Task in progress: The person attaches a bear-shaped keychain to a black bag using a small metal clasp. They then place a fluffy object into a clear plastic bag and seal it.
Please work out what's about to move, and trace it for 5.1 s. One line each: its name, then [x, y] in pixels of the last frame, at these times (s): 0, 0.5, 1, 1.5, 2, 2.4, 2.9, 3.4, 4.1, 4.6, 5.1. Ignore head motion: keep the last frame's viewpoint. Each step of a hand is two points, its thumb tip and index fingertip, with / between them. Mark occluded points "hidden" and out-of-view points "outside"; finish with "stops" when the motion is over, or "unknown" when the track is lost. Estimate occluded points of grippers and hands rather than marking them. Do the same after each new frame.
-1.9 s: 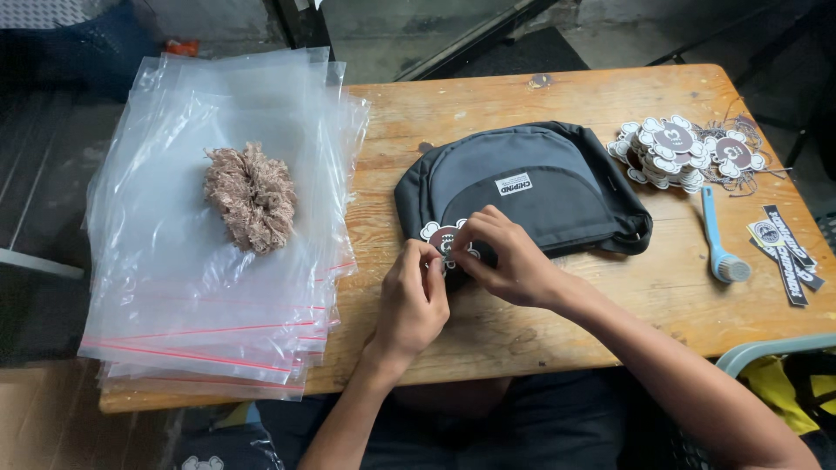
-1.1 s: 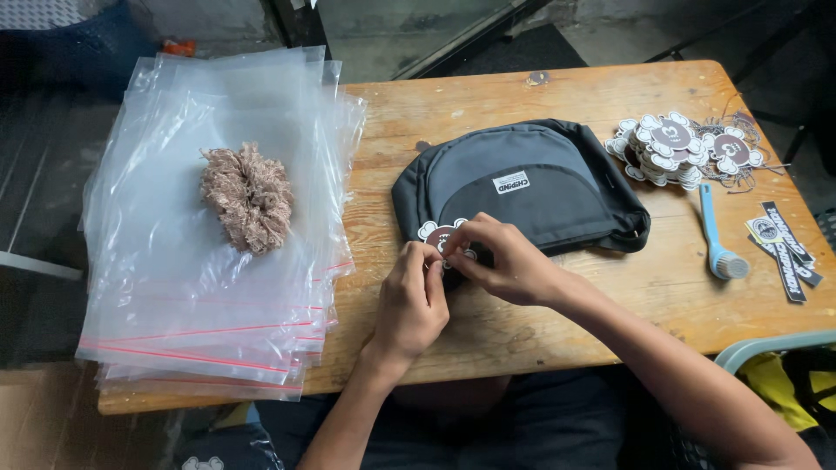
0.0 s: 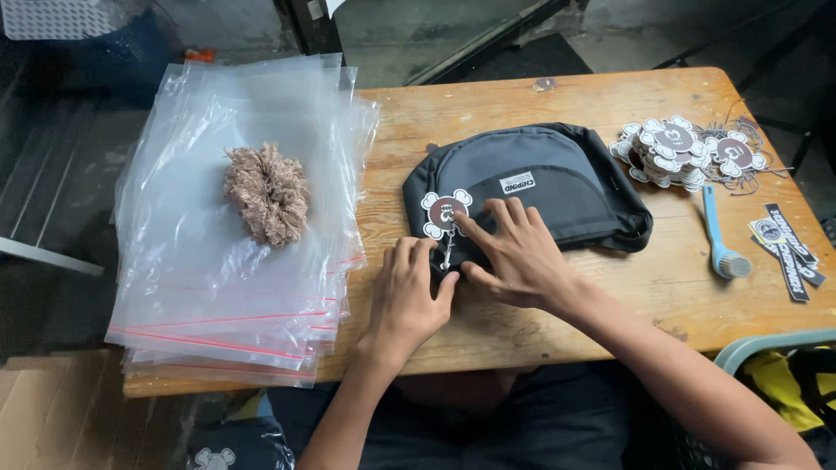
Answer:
black and grey bag: [525, 193] [525, 194] [518, 224] [519, 258] [525, 251] [534, 255] [540, 274] [546, 276] [535, 279] [518, 280] [561, 267]
bear-shaped keychain tag: [447, 213] [447, 216] [433, 232] [429, 251] [434, 244] [432, 233] [474, 191] [488, 189] [485, 179] [485, 180] [502, 175]
left hand: [454, 277]/[436, 245] [449, 275]/[436, 224] [446, 247]/[399, 220] [448, 260]/[398, 236] [456, 256]/[407, 227] [441, 227]/[400, 209] [481, 280]/[457, 226] [491, 296]/[477, 249] [484, 286]/[473, 238] [423, 301]/[423, 270] [511, 270]/[468, 230]
right hand: [465, 265]/[457, 214] [550, 204]/[585, 170] [544, 233]/[592, 219] [529, 242]/[596, 201] [489, 256]/[511, 186] [495, 256]/[525, 163] [552, 231]/[596, 235] [549, 239]/[592, 242] [549, 237]/[581, 227] [503, 227]/[569, 202] [551, 246]/[586, 207]

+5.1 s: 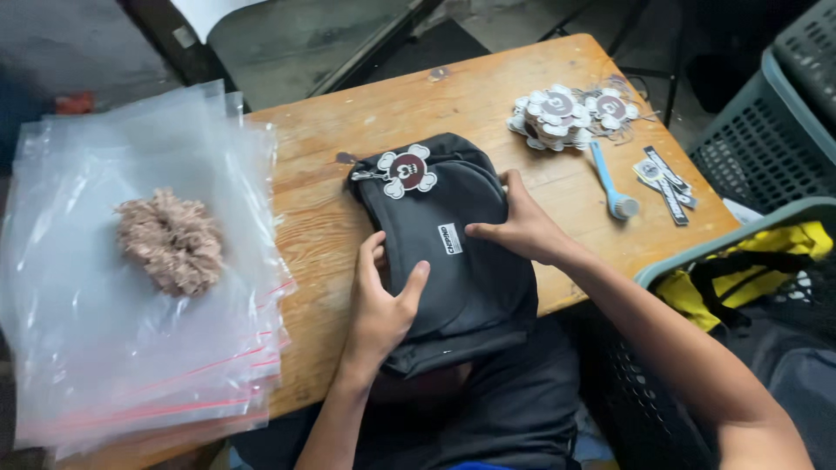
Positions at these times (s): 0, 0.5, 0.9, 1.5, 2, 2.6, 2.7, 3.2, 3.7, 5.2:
black and grey bag: [451, 255] [562, 234] [660, 247] [656, 236] stops
bear-shaped keychain tag: [406, 171] [539, 123] [631, 156] [622, 167] stops
fluffy brown duster: [171, 242] [171, 242] [171, 242] [171, 242] [172, 247] [235, 214] [276, 200] [440, 200] [426, 211] [362, 143]
clear plastic zip bag: hidden hidden hidden hidden [143, 302] [193, 272] [247, 251] [402, 234] [405, 239] [405, 241]
left hand: [428, 262]/[383, 233] [547, 254]/[503, 188] [642, 255]/[609, 198] [394, 325]/[396, 297] [173, 365]/[147, 342] [203, 295]/[201, 283] [255, 277]/[249, 261] [440, 297]/[419, 251] [386, 323]/[368, 301] [367, 332]/[361, 311]
right hand: [466, 228]/[490, 185] [605, 214]/[635, 175] [702, 224]/[726, 194] [490, 227]/[512, 197] [175, 279]/[177, 214] [236, 260]/[228, 210] [277, 243]/[273, 192] [442, 218]/[451, 186] [414, 214]/[417, 170] [361, 144]/[362, 132]

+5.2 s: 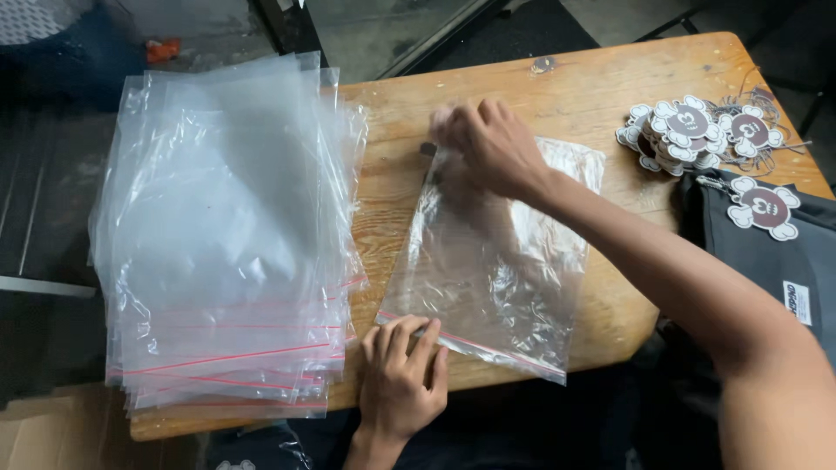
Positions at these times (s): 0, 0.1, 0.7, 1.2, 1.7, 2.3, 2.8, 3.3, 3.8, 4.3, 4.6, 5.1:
fluffy brown duster: [455, 134] [448, 227] [460, 334] [535, 157] [526, 203] [546, 256] [559, 134] [559, 175] [553, 184] [517, 435] [514, 302] [472, 203]
clear plastic zip bag: [496, 258] [500, 252] [504, 241] [494, 245] [498, 249] [498, 246] [497, 248] [499, 247] [492, 240] [501, 238] stops
left hand: [443, 348]/[439, 325] [445, 350]/[440, 328] [462, 349]/[436, 325] [468, 348]/[440, 320] [471, 349]/[448, 324] [520, 362]/[499, 312] [518, 361]/[496, 312] [544, 233]/[536, 191] [507, 173]/[533, 148] [500, 174]/[539, 145] [448, 214]/[467, 200] [417, 228]/[442, 200]
right hand: [458, 139]/[461, 126] [435, 230]/[444, 195] [457, 337]/[467, 327] [525, 154]/[536, 148] [517, 188]/[535, 187] [547, 268]/[536, 250] [565, 121]/[556, 107] [560, 159]/[560, 143] [545, 202]/[539, 186] [508, 430]/[509, 419] [518, 291]/[518, 276] [479, 196]/[475, 174]

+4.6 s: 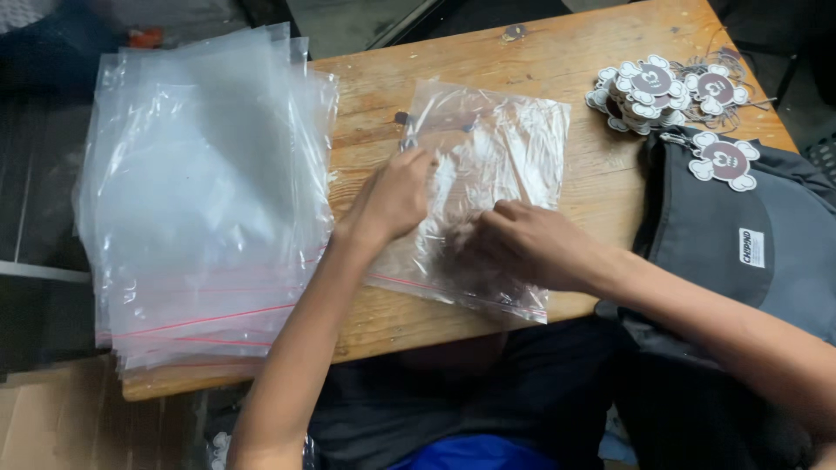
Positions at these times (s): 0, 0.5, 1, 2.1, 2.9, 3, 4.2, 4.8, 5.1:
fluffy brown duster: [477, 251] [446, 162] [420, 355] [404, 117] [504, 125] [502, 125] [542, 281] [405, 294] [396, 267]
clear plastic zip bag: [477, 202] [474, 206] [475, 203] [463, 205] [477, 212] [475, 215] [443, 190] [454, 192] [450, 194]
left hand: [421, 179]/[440, 166] [393, 195]/[416, 168] [398, 200]/[419, 169] [405, 315]/[406, 300] [399, 136]/[399, 101] [401, 135]/[403, 106] [378, 312]/[397, 268] [450, 347]/[427, 308] [455, 354]/[434, 309]
right hand: [488, 249]/[489, 235] [452, 163]/[448, 141] [435, 364]/[433, 361] [400, 116]/[399, 113] [503, 138]/[511, 99] [503, 140]/[511, 98] [549, 294]/[510, 259] [402, 305]/[400, 294] [397, 269]/[381, 256]

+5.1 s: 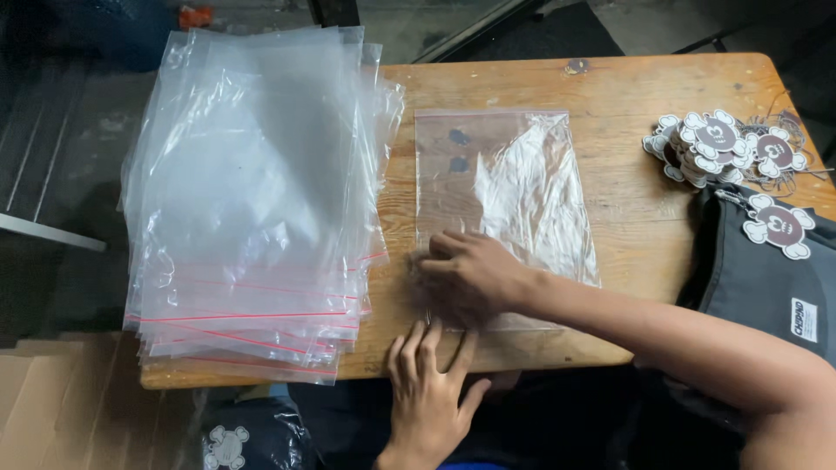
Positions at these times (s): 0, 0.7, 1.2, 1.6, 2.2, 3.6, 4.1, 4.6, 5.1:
fluffy brown duster: [438, 285] [465, 59] [470, 273] [473, 253] [517, 74] [582, 108] [328, 129] [290, 164] [290, 164]
clear plastic zip bag: [503, 219] [506, 224] [503, 213] [504, 206] [504, 205] [505, 210] [502, 226] [498, 219] [532, 261]
left hand: [488, 382]/[473, 334] [489, 384]/[473, 326] [479, 338]/[452, 300] [503, 325]/[480, 301] [501, 326]/[478, 300] [523, 322]/[504, 258] [495, 327]/[489, 291] [439, 337]/[436, 312] [479, 378]/[478, 336]
right hand: [439, 287]/[424, 271] [464, 55]/[469, 46] [483, 270]/[469, 248] [487, 276]/[489, 262] [525, 73]/[526, 54] [585, 123]/[591, 73] [314, 133]/[309, 93] [413, 264]/[421, 227] [572, 361]/[555, 352]

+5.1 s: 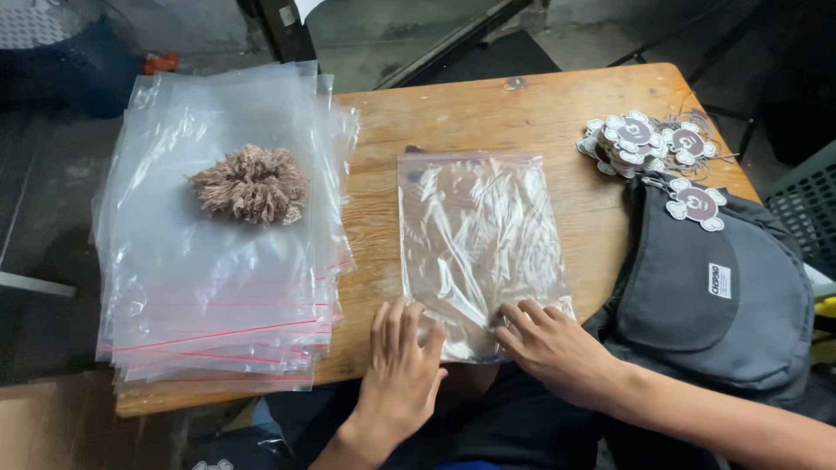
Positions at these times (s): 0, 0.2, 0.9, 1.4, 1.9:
clear plastic zip bag: [481, 255] [496, 249] [501, 161] [492, 181] [490, 174]
left hand: [443, 367]/[436, 326] [452, 319]/[441, 303] [431, 205]/[403, 177] [473, 251]/[472, 240] [459, 270]/[459, 262]
right hand: [527, 343]/[511, 336] [561, 281]/[537, 276] [507, 39]/[522, 2] [543, 237]/[564, 202] [543, 277]/[542, 259]

